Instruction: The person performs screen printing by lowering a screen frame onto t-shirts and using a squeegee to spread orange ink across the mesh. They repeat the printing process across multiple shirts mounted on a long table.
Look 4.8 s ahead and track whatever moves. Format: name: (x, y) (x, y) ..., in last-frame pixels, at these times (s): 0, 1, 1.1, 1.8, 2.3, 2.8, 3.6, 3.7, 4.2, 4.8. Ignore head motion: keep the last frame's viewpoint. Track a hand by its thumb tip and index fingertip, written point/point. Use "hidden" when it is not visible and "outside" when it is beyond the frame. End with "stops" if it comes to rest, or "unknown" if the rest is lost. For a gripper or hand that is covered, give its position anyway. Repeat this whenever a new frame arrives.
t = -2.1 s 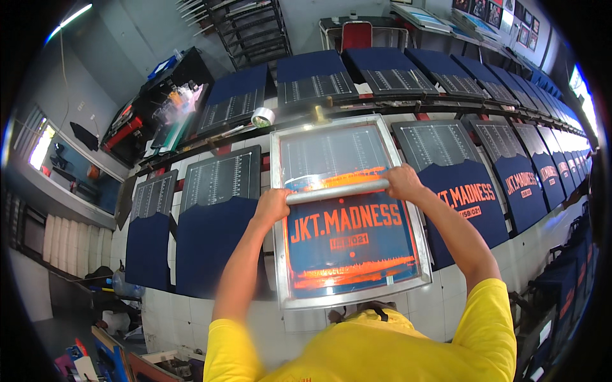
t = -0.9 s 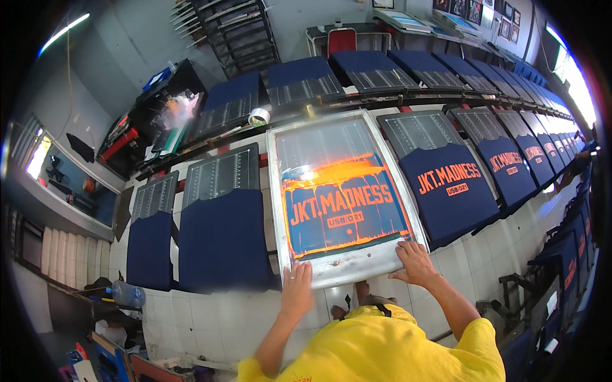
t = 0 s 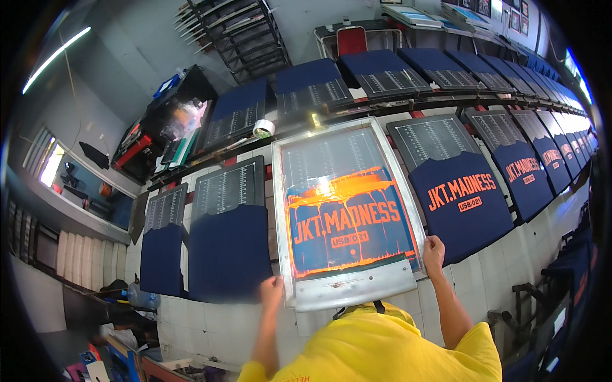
aluminium screen printing frame: (341, 207) (340, 208) (343, 207) (328, 201) (247, 234) (238, 233) (238, 230) (235, 230) stops
metal-handled squeegee: (354, 286) (355, 284) (360, 281) (338, 292) (250, 310) (237, 301) (229, 299) stops
left hand: (282, 277)/(283, 279) (281, 272)/(285, 275) (283, 270)/(287, 272) (259, 276)/(262, 277) (203, 289)/(208, 291) (194, 280)/(201, 287) (195, 278)/(199, 280) (195, 278)/(199, 281) (196, 279)/(198, 284) (193, 279)/(195, 287)
right hand: (427, 240)/(425, 242) (428, 234)/(425, 242) (430, 232)/(427, 240) (419, 241)/(426, 240) (333, 276)/(333, 285) (309, 269)/(311, 275) (304, 269)/(305, 274) stops

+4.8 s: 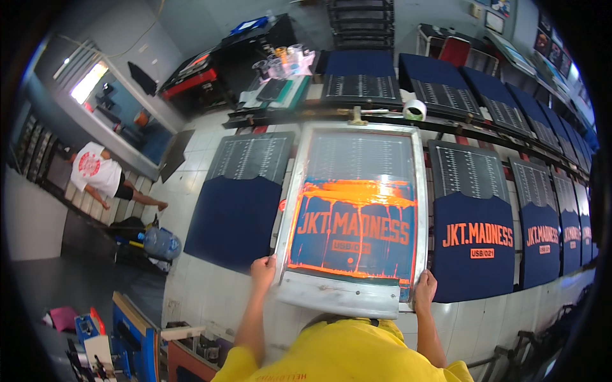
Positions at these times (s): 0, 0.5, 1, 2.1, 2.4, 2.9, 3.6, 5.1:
metal-handled squeegee: (338, 294) (338, 294) (336, 291) (361, 204) (363, 189) (361, 189) (350, 242) (351, 275)
left hand: (275, 254)/(272, 263) (282, 251)/(280, 259) (277, 258)/(279, 262) (342, 305)/(342, 317) (341, 306)/(338, 317) (341, 307)/(339, 316) (339, 306)/(335, 317) (337, 307)/(334, 316)
right hand: (427, 271)/(421, 273) (431, 267)/(435, 258) (367, 315)/(361, 290) (380, 214)/(380, 206) (381, 196)/(381, 188) (375, 197)/(375, 190) (366, 248)/(367, 240) (368, 286)/(369, 280)

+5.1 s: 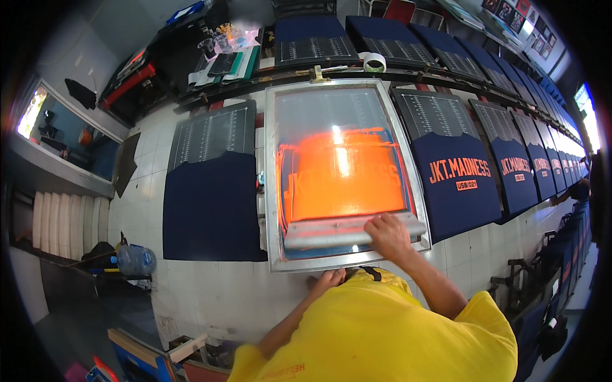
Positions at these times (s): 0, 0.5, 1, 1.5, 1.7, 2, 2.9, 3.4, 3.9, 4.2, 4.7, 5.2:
metal-handled squeegee: (352, 230) (352, 249) (352, 250) (352, 250) (352, 250) (352, 250) (351, 246) (351, 220) (355, 238) (350, 198) (345, 162) (346, 239)
left hand: (343, 269)/(342, 280) (341, 271)/(343, 275) (287, 273)/(292, 275) (265, 247)/(264, 250) (265, 250)/(263, 251) (266, 249)/(264, 253) (295, 268)/(303, 251) (287, 234)/(292, 223) (294, 251)/(302, 239) (292, 213)/(299, 201) (290, 174)/(295, 165) (289, 246)/(295, 239)
right hand: (371, 236)/(372, 230) (361, 272)/(366, 249) (419, 218)/(422, 208) (420, 212)/(417, 208) (421, 213)/(417, 209) (419, 214)/(416, 211) (410, 253)/(402, 234) (410, 222)/(413, 217) (410, 234)/(407, 228) (405, 199)/(403, 190) (397, 164)/(395, 155) (405, 240)/(400, 229)

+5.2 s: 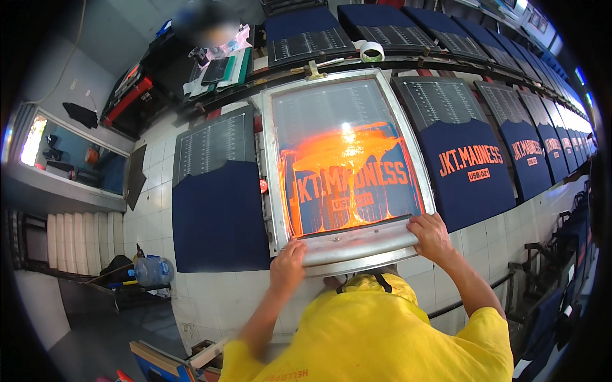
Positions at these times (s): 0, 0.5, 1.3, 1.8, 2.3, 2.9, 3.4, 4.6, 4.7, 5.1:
metal-handled squeegee: (356, 243) (347, 198) (360, 223) (361, 231) (348, 164) (354, 235) (352, 219) (341, 154) (345, 167) (361, 250)
left hand: (298, 254)/(303, 247) (290, 210)/(295, 195) (296, 237)/(304, 224) (301, 244)/(308, 230) (292, 178)/(297, 168) (294, 247)/(299, 236) (291, 232)/(298, 220) (278, 170)/(284, 162) (282, 184)/(288, 174) (297, 265)/(306, 252)
right hand: (417, 239)/(411, 228) (407, 199)/(403, 190) (421, 222)/(416, 209) (420, 228)/(416, 216) (402, 161)/(399, 152) (416, 231)/(411, 221) (410, 215)/(406, 203) (403, 147)/(403, 142) (408, 162)/(408, 155) (423, 244)/(420, 235)

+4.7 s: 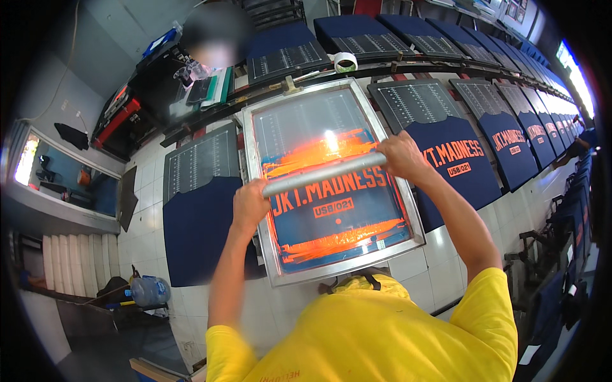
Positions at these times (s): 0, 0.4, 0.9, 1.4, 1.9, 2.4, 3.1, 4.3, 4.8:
metal-handled squeegee: (323, 174) (347, 252) (342, 234) (326, 174) (319, 147) (326, 175) (341, 254) stops
left hand: (265, 194)/(270, 185) (285, 271)/(292, 259) (284, 253)/(289, 241) (271, 192)/(276, 182) (259, 169)/(263, 165) (258, 200)/(263, 187) (293, 280)/(297, 265) (262, 249)/(261, 253) (260, 247)/(261, 257)
right hand: (384, 163)/(383, 157) (407, 242)/(403, 233) (401, 227)/(395, 215) (380, 170)/(377, 161) (375, 141)/(375, 134) (394, 164)/(393, 157) (391, 262)/(396, 239) (413, 203)/(412, 206) (414, 202)/(412, 204)

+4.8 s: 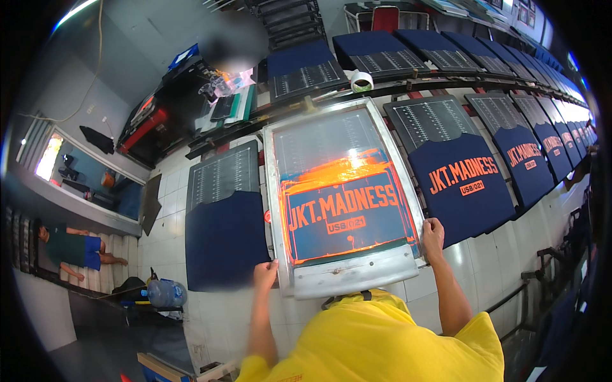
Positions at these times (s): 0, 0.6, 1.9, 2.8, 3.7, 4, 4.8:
aluminium screen printing frame: (339, 193) (340, 195) (335, 198) (234, 246) (232, 225) (229, 219) (233, 218)
metal-handled squeegee: (355, 273) (355, 273) (354, 280) (271, 317) (247, 291) (243, 285) (248, 288)
left hand: (277, 259)/(277, 269) (277, 259)/(278, 269) (267, 267)/(270, 276) (195, 323)/(205, 324) (192, 275)/(195, 278) (189, 268)/(195, 273) (194, 270)/(199, 275)
right hand: (426, 221)/(425, 223) (427, 221)/(425, 224) (428, 225)/(426, 237) (319, 248)/(318, 252) (305, 257)/(305, 261) (299, 253)/(301, 259) (304, 253)/(306, 258)

